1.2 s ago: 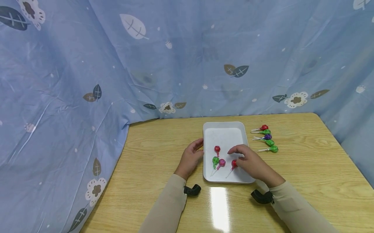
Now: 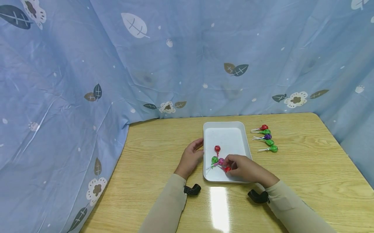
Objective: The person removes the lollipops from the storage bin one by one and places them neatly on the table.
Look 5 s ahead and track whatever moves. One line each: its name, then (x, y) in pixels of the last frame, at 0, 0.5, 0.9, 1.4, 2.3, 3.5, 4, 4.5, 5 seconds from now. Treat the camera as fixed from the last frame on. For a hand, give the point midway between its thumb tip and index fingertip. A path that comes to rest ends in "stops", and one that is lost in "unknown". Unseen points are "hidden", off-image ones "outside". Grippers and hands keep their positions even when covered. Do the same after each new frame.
red lollipop: (227, 170) (227, 164) (229, 161) (230, 158) (234, 155) (245, 152) (250, 153) (258, 154) (268, 154)
right hand: (227, 172) (229, 167) (230, 164) (232, 160) (236, 157) (247, 153) (252, 153) (261, 153) (270, 153)

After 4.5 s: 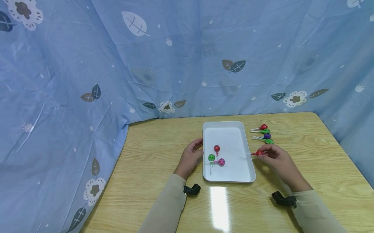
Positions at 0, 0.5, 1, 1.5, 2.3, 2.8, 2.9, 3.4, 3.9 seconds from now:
red lollipop: (258, 153) (267, 153) (275, 155) stops
right hand: (261, 153) (269, 153) (277, 154) (278, 154) (280, 153) (281, 153) (281, 153) (282, 153) (285, 151)

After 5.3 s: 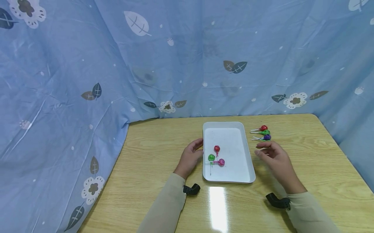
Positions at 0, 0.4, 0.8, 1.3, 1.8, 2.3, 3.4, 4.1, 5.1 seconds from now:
right hand: (259, 149) (252, 149) (246, 149) (239, 151) (231, 151) (226, 153) (223, 160) (223, 164) (225, 160)

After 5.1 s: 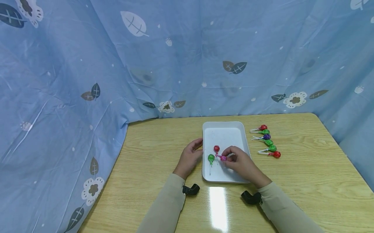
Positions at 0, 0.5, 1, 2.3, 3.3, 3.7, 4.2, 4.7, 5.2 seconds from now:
pink lollipop: (223, 158) (224, 157) (224, 156) (239, 152) (250, 153) (255, 154) (260, 155) (264, 156) (266, 156)
right hand: (224, 160) (225, 158) (225, 158) (240, 154) (252, 153) (255, 154) (261, 155) (265, 155) (267, 154)

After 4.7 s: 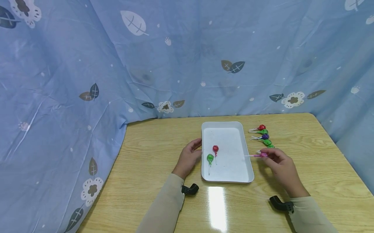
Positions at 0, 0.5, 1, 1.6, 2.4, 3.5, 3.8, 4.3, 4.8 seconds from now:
pink lollipop: (262, 155) (264, 155) (267, 156) (275, 156) (280, 158) (278, 159) stops
right hand: (264, 155) (266, 154) (269, 155) (276, 155) (283, 157) stops

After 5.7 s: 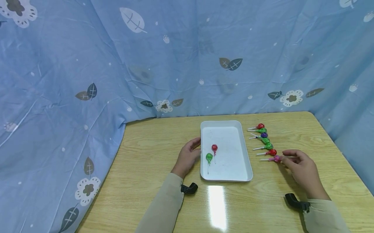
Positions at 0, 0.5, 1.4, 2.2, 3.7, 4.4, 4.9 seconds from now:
right hand: (284, 155) (281, 152) (255, 150) (236, 147) (215, 149) (215, 155) (218, 154)

